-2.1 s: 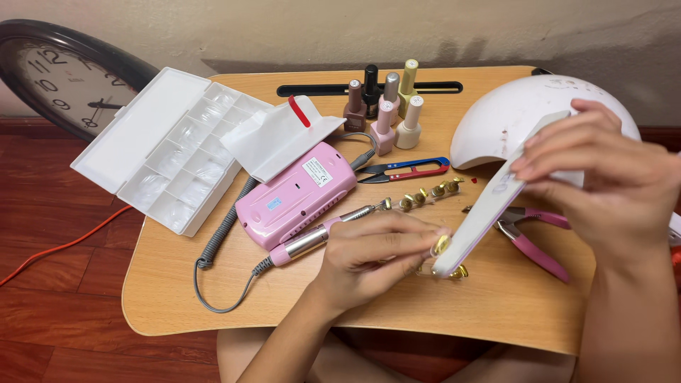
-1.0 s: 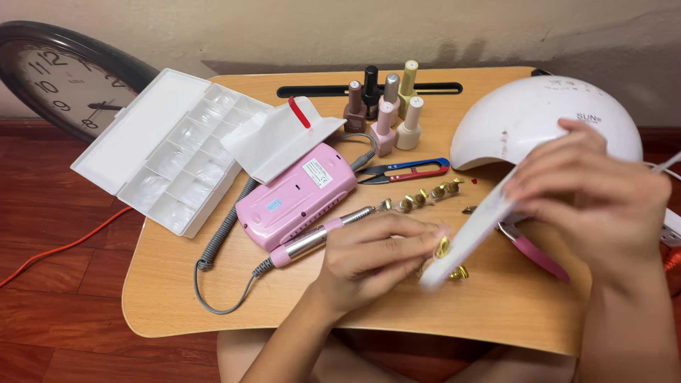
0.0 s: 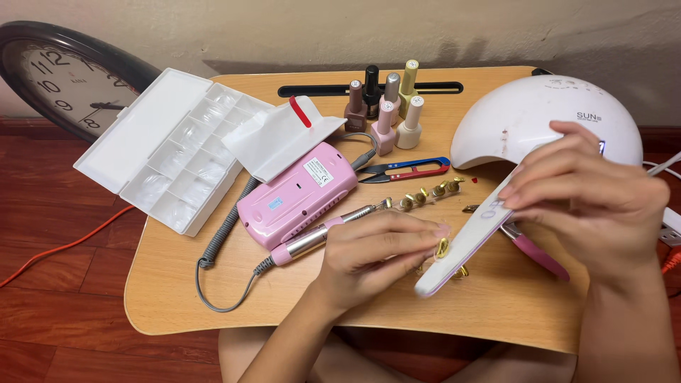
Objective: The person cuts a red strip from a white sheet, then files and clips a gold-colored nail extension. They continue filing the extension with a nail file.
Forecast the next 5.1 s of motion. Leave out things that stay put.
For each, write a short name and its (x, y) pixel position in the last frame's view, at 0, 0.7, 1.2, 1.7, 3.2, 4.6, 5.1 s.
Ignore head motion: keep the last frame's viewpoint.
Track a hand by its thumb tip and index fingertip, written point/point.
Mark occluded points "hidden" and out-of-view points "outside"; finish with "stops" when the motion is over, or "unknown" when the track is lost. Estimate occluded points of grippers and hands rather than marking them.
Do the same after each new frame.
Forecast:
white and purple nail file: (491, 215) (467, 238) (478, 233) (495, 219) (507, 217) (518, 207) (528, 201)
gold nail extension on small holder: (442, 248) (444, 251) (440, 249) (441, 249) (437, 234) (439, 238) (442, 239)
left hand: (428, 250)/(440, 239) (427, 254)/(441, 238) (424, 252)/(437, 239) (423, 252)/(436, 238) (430, 245)/(424, 235) (436, 250)/(430, 242) (438, 251)/(432, 242)
right hand: (504, 208)/(514, 203) (482, 233)/(489, 234) (496, 224)/(504, 223) (511, 217)/(523, 211) (519, 213)/(534, 218) (527, 201)/(541, 198) (531, 198)/(546, 195)

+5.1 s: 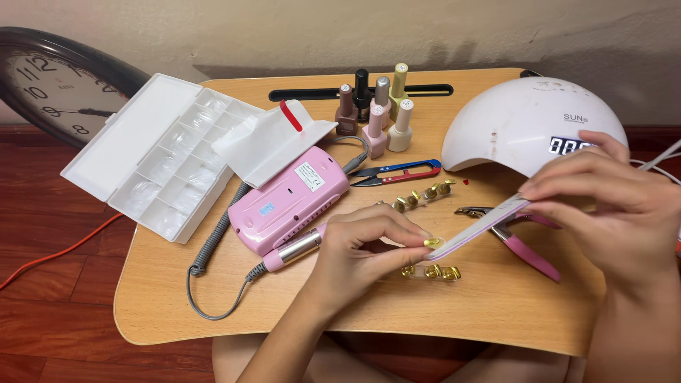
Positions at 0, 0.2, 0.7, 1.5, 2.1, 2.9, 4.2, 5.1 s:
white and purple nail file: (517, 203) (500, 212) (555, 210) (517, 197) (509, 203) (560, 211) (491, 183) (508, 224)
right hand: (520, 200)/(534, 197) (507, 212)/(515, 210) (565, 207)/(572, 207) (513, 201)/(527, 200) (515, 200)/(526, 198) (569, 211)/(577, 207) (498, 179)/(510, 173) (524, 224)/(533, 221)

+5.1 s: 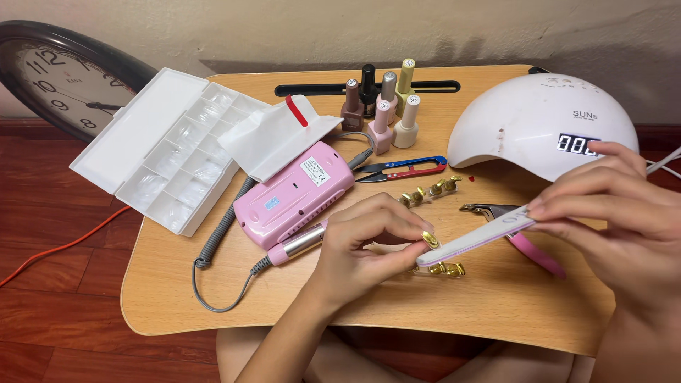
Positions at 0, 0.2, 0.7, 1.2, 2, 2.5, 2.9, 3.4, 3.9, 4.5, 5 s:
white and purple nail file: (515, 219) (509, 216) (513, 211) (517, 207) (491, 217) (507, 232) (495, 218) (501, 215) (511, 211) (486, 221) (522, 208)
gold nail extension on small holder: (430, 239) (430, 241) (433, 234) (434, 233) (439, 222) (421, 201) (421, 204) (434, 225) (438, 231) stops
left hand: (428, 245)/(420, 239) (427, 247)/(422, 237) (426, 243)/(425, 229) (426, 244)/(423, 230) (419, 236)/(425, 228) (418, 217)/(420, 191) (420, 215)/(426, 203) (416, 246)/(428, 224) (429, 250)/(428, 232) (430, 246)/(426, 231) (428, 240)/(432, 232)
right hand: (532, 219)/(541, 216) (522, 215)/(532, 212) (521, 210)/(536, 210) (528, 200)/(540, 203) (500, 215)/(513, 216) (518, 233)/(531, 231) (497, 218)/(510, 221) (509, 212)/(524, 217) (520, 205)/(535, 215) (497, 217)/(508, 221) (533, 206)/(545, 207)

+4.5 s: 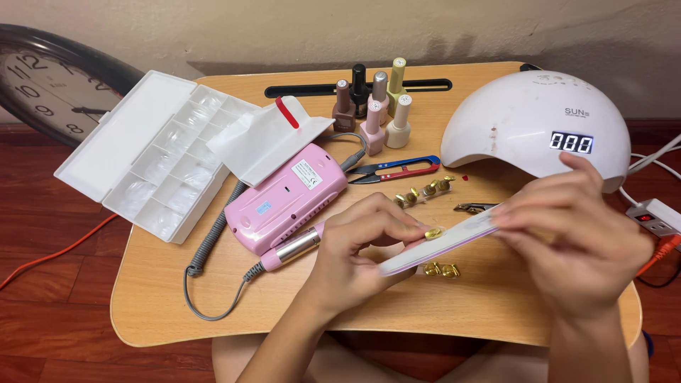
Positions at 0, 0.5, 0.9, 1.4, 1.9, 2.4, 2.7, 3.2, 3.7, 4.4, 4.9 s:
white and purple nail file: (481, 224) (516, 211) (522, 206) (508, 218) (577, 208) (502, 218) (510, 211) (556, 221) (486, 228) (478, 223) (513, 194)
gold nail extension on small holder: (433, 233) (432, 236) (433, 236) (436, 241) (433, 236) (436, 239) (434, 236) (431, 234) (432, 260) (434, 254) (436, 253)
left hand: (425, 252)/(421, 237) (422, 246)/(426, 238) (424, 247)/(427, 236) (425, 252)/(432, 238) (422, 247)/(428, 233) (424, 251)/(432, 234) (423, 247)/(427, 233) (419, 242)/(427, 233) (428, 264)/(432, 258) (427, 258)/(430, 250) (428, 260)/(432, 247)
right hand: (492, 220)/(503, 224) (528, 208)/(540, 209) (529, 204)/(545, 204) (523, 216)/(536, 218) (585, 206)/(596, 205) (510, 217)/(522, 220) (516, 211)/(533, 211) (571, 224)/(574, 221) (500, 228)/(505, 224) (494, 218)/(500, 219) (530, 189)/(536, 183)

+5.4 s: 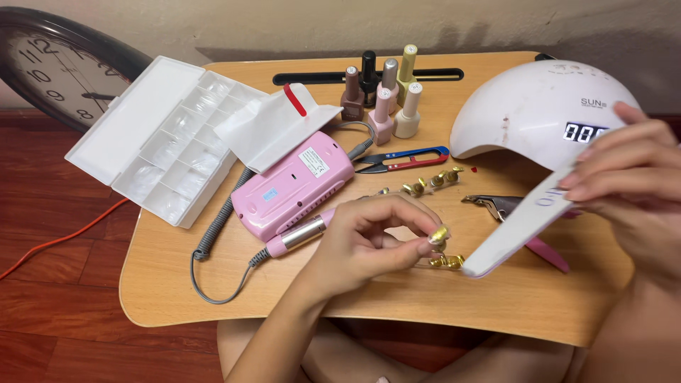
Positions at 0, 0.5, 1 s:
white and purple nail file: (545, 200) (498, 202) (505, 204)
right hand: (571, 196)/(572, 196) (524, 192)/(525, 196) (515, 206)/(531, 198)

